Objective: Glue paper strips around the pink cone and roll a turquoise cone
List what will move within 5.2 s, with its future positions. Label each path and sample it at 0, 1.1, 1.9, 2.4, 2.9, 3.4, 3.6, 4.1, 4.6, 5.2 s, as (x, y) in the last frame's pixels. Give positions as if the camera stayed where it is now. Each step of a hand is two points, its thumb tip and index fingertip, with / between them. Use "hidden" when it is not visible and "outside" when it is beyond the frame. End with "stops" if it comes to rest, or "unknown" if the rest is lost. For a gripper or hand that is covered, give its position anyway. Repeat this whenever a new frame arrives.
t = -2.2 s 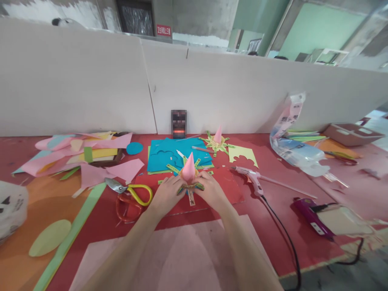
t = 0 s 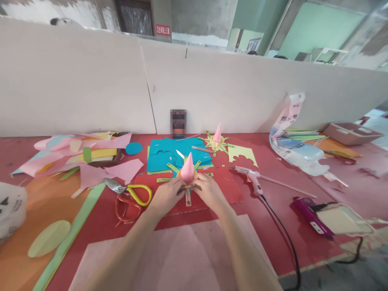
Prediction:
left hand: (185, 190)/(184, 189) (184, 187)/(183, 188) (184, 186)/(183, 187) (184, 185)/(183, 188) (184, 186)/(183, 190) (183, 184)/(184, 186) (184, 185)/(183, 187) (185, 186)/(184, 188) (185, 187)/(184, 189) (174, 178)/(174, 169)
right hand: (193, 187)/(191, 188) (193, 186)/(192, 185) (192, 185)/(190, 186) (190, 185)/(187, 185) (190, 185)/(188, 186) (191, 184)/(189, 185) (191, 184)/(189, 185) (191, 183)/(188, 185) (189, 185)/(186, 187) (196, 178)/(193, 179)

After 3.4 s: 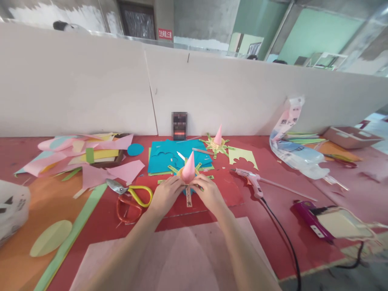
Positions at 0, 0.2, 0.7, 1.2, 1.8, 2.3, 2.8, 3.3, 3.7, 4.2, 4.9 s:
left hand: (184, 186)/(184, 188) (185, 187)/(184, 189) (186, 188)/(184, 190) (186, 189)/(185, 191) (175, 180)/(175, 171) (176, 185)/(177, 176) (176, 185)/(177, 177) (173, 181)/(177, 176) (177, 184)/(180, 177) stops
right hand: (191, 186)/(190, 187) (192, 185)/(189, 187) (192, 185)/(189, 187) (190, 187)/(187, 189) (197, 180)/(194, 181) (189, 184)/(187, 184) (189, 184)/(188, 183) (208, 178)/(206, 175) (208, 179)/(206, 182) (204, 183)/(206, 184) (205, 186)/(208, 190)

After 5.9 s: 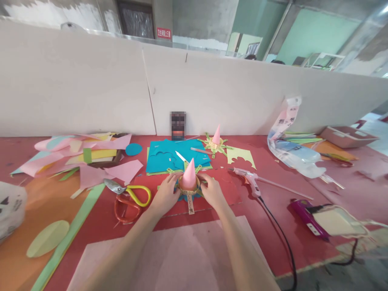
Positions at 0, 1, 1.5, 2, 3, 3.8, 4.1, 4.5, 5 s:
pink hot glue gun: (250, 178) (250, 178) (250, 178) (250, 178) (251, 177) (229, 170) (224, 184) (224, 184) (221, 188)
left hand: (177, 188)/(185, 175) (180, 190)/(183, 173) (178, 189)/(182, 172) (191, 196)/(182, 168) (189, 197)/(181, 170) (189, 196)/(182, 171) (183, 184)/(183, 177) (187, 189)/(187, 189) (186, 191)/(185, 191)
right hand: (203, 183)/(195, 176) (201, 184)/(194, 176) (199, 183)/(194, 176) (200, 183)/(195, 176) (250, 180)/(256, 181) (229, 175)/(231, 174) (220, 193)/(228, 188) (220, 195)/(229, 191) (215, 199)/(226, 195)

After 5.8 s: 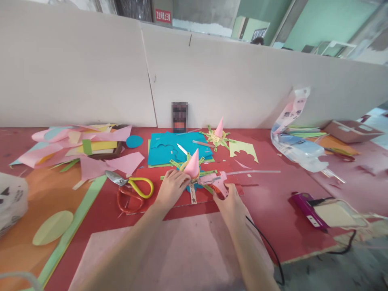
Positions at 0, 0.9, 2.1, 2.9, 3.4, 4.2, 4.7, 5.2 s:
pink hot glue gun: (218, 181) (217, 180) (221, 181) (222, 182) (223, 181) stops

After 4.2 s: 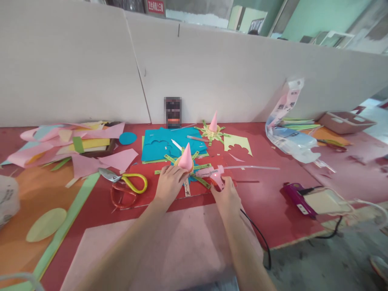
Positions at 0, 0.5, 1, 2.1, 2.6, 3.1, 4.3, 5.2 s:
pink hot glue gun: (216, 174) (217, 173) (217, 173) (218, 173) (218, 174) (219, 173) (220, 174) (225, 171)
left hand: (187, 174)/(186, 174) (188, 174)/(188, 176) (187, 174)/(188, 177) (188, 174)/(189, 175) (188, 174)/(188, 176) (188, 174)/(189, 175) (189, 174)/(189, 176) (191, 150)/(189, 148)
right hand: (214, 184)/(221, 179) (215, 184)/(222, 179) (215, 184)/(221, 179) (215, 183)/(222, 178) (215, 183)/(222, 179) (215, 183)/(223, 179) (215, 183)/(223, 179) (220, 180)/(230, 177)

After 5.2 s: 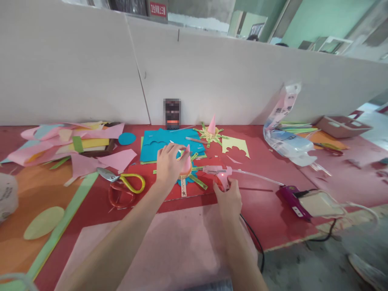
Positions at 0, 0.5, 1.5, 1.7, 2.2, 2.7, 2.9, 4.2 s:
pink paper cone with green strips and turquoise base: (184, 167) (181, 164) (174, 160) (175, 164) (178, 166) stops
pink hot glue gun: (222, 173) (227, 172) (234, 171) (233, 171) (223, 171) (214, 174) (212, 174) (205, 174)
left hand: (188, 151)/(186, 150) (186, 145)/(185, 146) (178, 143)/(180, 145) (179, 149)/(184, 146) (181, 150)/(183, 148) (174, 164)/(176, 163) (179, 172)/(180, 171) (178, 173)/(179, 174)
right hand: (217, 182)/(226, 179) (219, 180)/(231, 178) (225, 179)/(237, 178) (224, 179)/(236, 178) (215, 180)/(227, 177) (210, 184)/(220, 178) (208, 184)/(218, 177) (203, 186)/(210, 178)

